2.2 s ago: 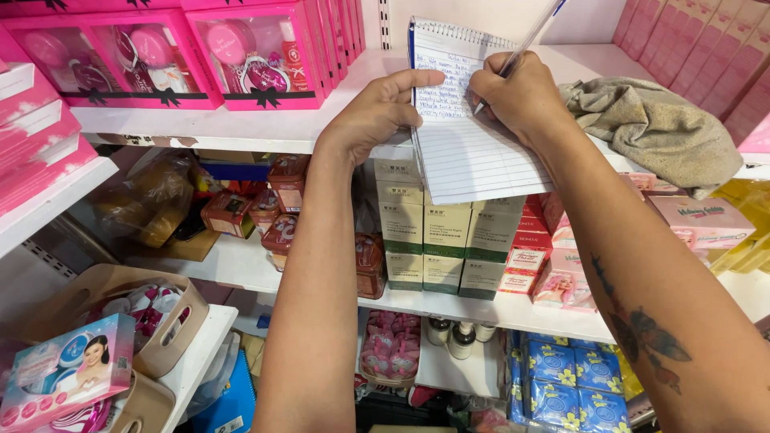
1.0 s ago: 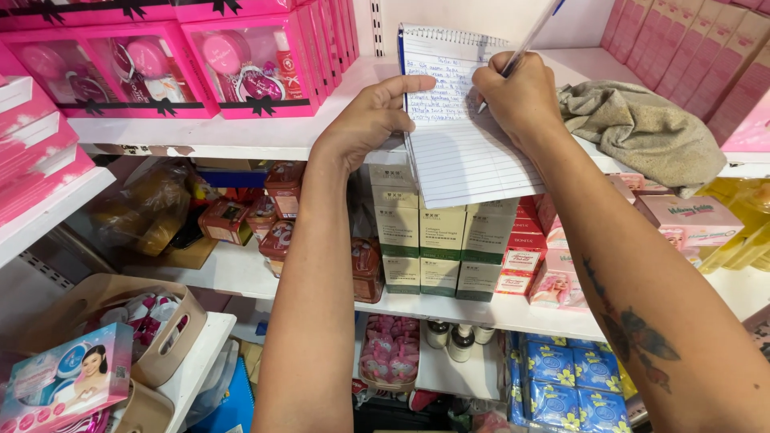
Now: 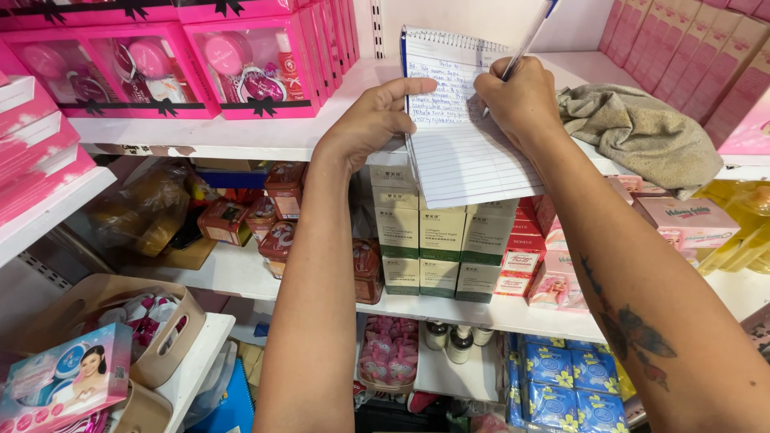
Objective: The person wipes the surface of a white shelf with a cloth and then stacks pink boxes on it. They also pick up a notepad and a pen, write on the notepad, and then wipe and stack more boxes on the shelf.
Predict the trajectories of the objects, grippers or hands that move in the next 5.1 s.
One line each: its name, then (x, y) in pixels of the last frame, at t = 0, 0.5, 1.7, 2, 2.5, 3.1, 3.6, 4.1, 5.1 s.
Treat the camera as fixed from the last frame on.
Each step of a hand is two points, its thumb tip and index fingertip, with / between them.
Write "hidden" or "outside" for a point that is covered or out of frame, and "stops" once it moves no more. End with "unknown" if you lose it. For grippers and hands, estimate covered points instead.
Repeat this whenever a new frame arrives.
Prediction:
spiral notepad: (464, 124) (466, 118) (438, 144) (335, 252) outside outside outside outside outside
blue ballpoint pen: (520, 57) (601, 33) (496, 253) (419, 380) outside outside outside hidden hidden
left hand: (413, 130)/(435, 86) (412, 126)/(434, 82) (380, 160)/(372, 102) (280, 350)/(238, 268) outside outside outside outside outside
right hand: (484, 81)/(488, 104) (522, 13)/(515, 69) (471, 217)/(448, 194) (381, 342)/(356, 340) outside outside outside outside outside

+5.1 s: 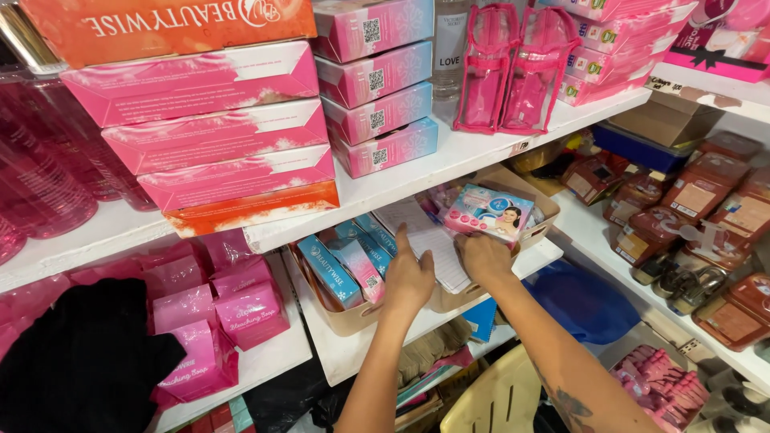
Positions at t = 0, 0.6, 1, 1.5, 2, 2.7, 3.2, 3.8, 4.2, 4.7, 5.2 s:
spiral notepad: (427, 244) (417, 235) (399, 245) stops
pink and blue skincare box: (488, 214) (488, 215) (479, 223) (506, 226) (698, 339) outside outside outside (672, 430) outside outside
left hand: (432, 255)/(398, 224) (459, 265)/(445, 237) (493, 278)/(487, 258) (459, 264)/(461, 261) (620, 298)/(691, 320) outside (713, 385)/outside (608, 389)/(666, 413) (598, 411)/(631, 406) (599, 396)/(661, 418) (596, 406)/(579, 385)
right hand: (458, 245)/(459, 243) (481, 249)/(478, 238) (484, 263)/(488, 219) (520, 257)/(526, 227) outside/(758, 343) outside outside outside outside/(641, 429) outside outside

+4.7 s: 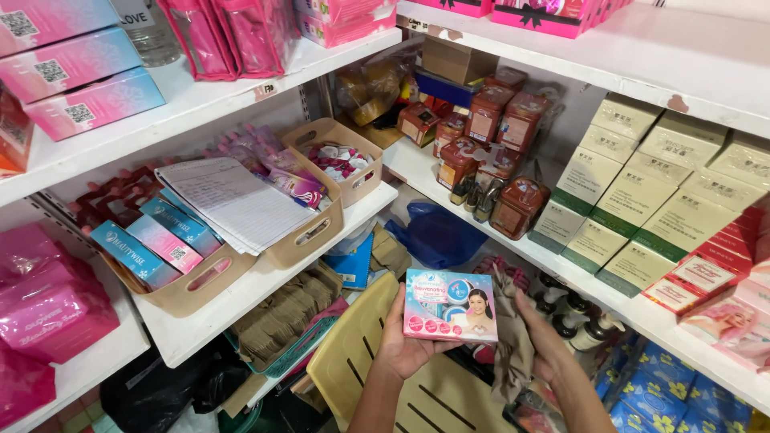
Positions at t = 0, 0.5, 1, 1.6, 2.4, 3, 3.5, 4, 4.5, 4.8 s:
beige cloth: (511, 343) (497, 309) (446, 276) (461, 276) (487, 278) (509, 260) outside (745, 54) (747, 44) (636, 27)
pink and blue skincare box: (450, 306) (455, 306) (423, 321) (429, 320) (444, 310) (457, 230) (651, 101) (659, 56) (637, 63) (637, 63)
left hand: (399, 285)/(447, 288) (412, 296)/(409, 286) (401, 306)/(436, 292) (406, 300)/(444, 289) (410, 293)/(457, 286) (452, 243)/(490, 226) (601, 125)/(580, 107) (620, 22)/(591, 58) (606, 13)/(558, 32) (442, 29)/(414, 38)
right hand: (514, 291)/(495, 300) (468, 313)/(480, 296) (438, 302)/(450, 268) (466, 307)/(467, 278) (500, 307)/(498, 278) (505, 297)/(529, 245) outside (731, 90)/(765, 37) (756, 76)/outside (622, 63)/(656, 5)

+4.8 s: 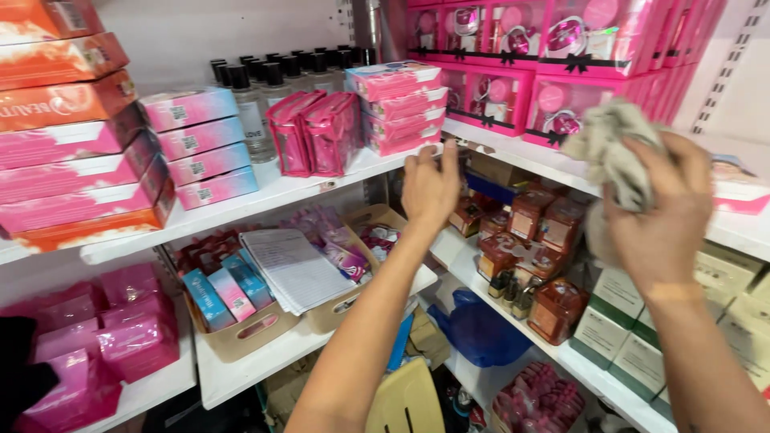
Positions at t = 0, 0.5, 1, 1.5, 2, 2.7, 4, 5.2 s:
beige cloth: (614, 156) (453, 103) (427, 92) (468, 132) (493, 338) (424, 384) outside (487, 380)
pink and blue skincare box: (395, 79) (380, 78) (373, 75) (402, 98) (439, 290) (462, 406) (469, 409) (446, 409)
left hand: (451, 145)/(435, 148) (382, 92)/(347, 89) (373, 67)/(354, 80) (377, 103)/(374, 109) (402, 297)/(426, 290) (410, 384)/(433, 379) (427, 378)/(455, 394) (417, 388)/(459, 384)
right hand: (607, 185)/(626, 142) (460, 76)/(454, 80) (428, 67)/(419, 77) (477, 111)/(469, 103) (504, 327)/(504, 313) (413, 418)/(418, 386) (506, 412)/(498, 412) (481, 401)/(490, 374)

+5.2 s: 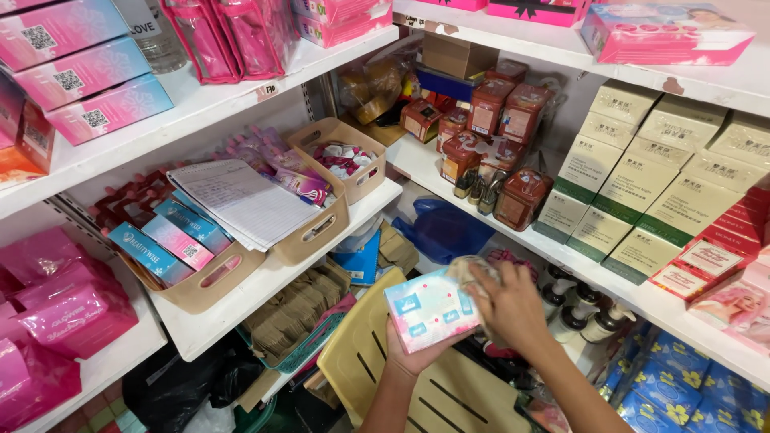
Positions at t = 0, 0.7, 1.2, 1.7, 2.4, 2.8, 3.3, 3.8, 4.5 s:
beige cloth: (472, 272) (481, 283) (407, 316) (503, 276) (474, 282) (593, 242) outside (759, 67) outside
pink and blue skincare box: (433, 308) (440, 314) (457, 300) (439, 299) (439, 258) (492, 208) (491, 64) outside (623, 21)
left hand: (402, 296)/(443, 283) (414, 296)/(451, 284) (411, 302)/(440, 288) (408, 280)/(452, 268) (423, 266)/(459, 249) (513, 250)/(509, 222) (521, 112)/(497, 105) (630, 6)/(582, 24) outside/(586, 42)
right hand: (469, 292)/(473, 267) (484, 303)/(483, 278) (413, 342)/(403, 306) (504, 296)/(502, 258) (471, 314)/(464, 281) (560, 250)/(609, 217) outside (760, 37)/outside outside

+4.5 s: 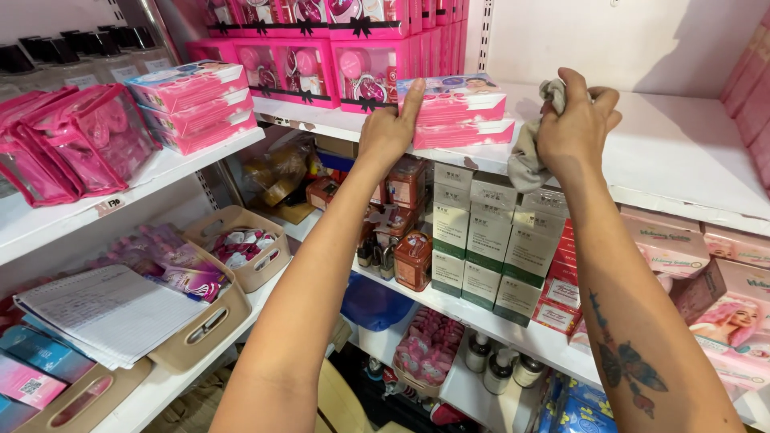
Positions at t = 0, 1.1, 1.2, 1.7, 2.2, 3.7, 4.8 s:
beige cloth: (535, 138) (527, 159) (527, 158) (530, 148) (539, 143) (261, 136) (336, 318)
pink and blue skincare box: (452, 100) (464, 99) stops
pink and blue skincare box: (189, 84) (189, 84) (189, 84) (189, 84) (189, 84) (210, 91) (336, 257)
left hand: (421, 84)/(400, 127) (443, 122)/(412, 104) (444, 126)/(412, 107) (403, 139)/(365, 108) (343, 156)/(311, 122) (175, 108)/(125, 95) (259, 262)/(296, 256)
right hand: (552, 111)/(562, 73) (531, 134)/(515, 109) (531, 133)/(517, 108) (539, 123)/(556, 78) (554, 121)/(552, 90) (209, 73)/(240, 76) (337, 266)/(355, 259)

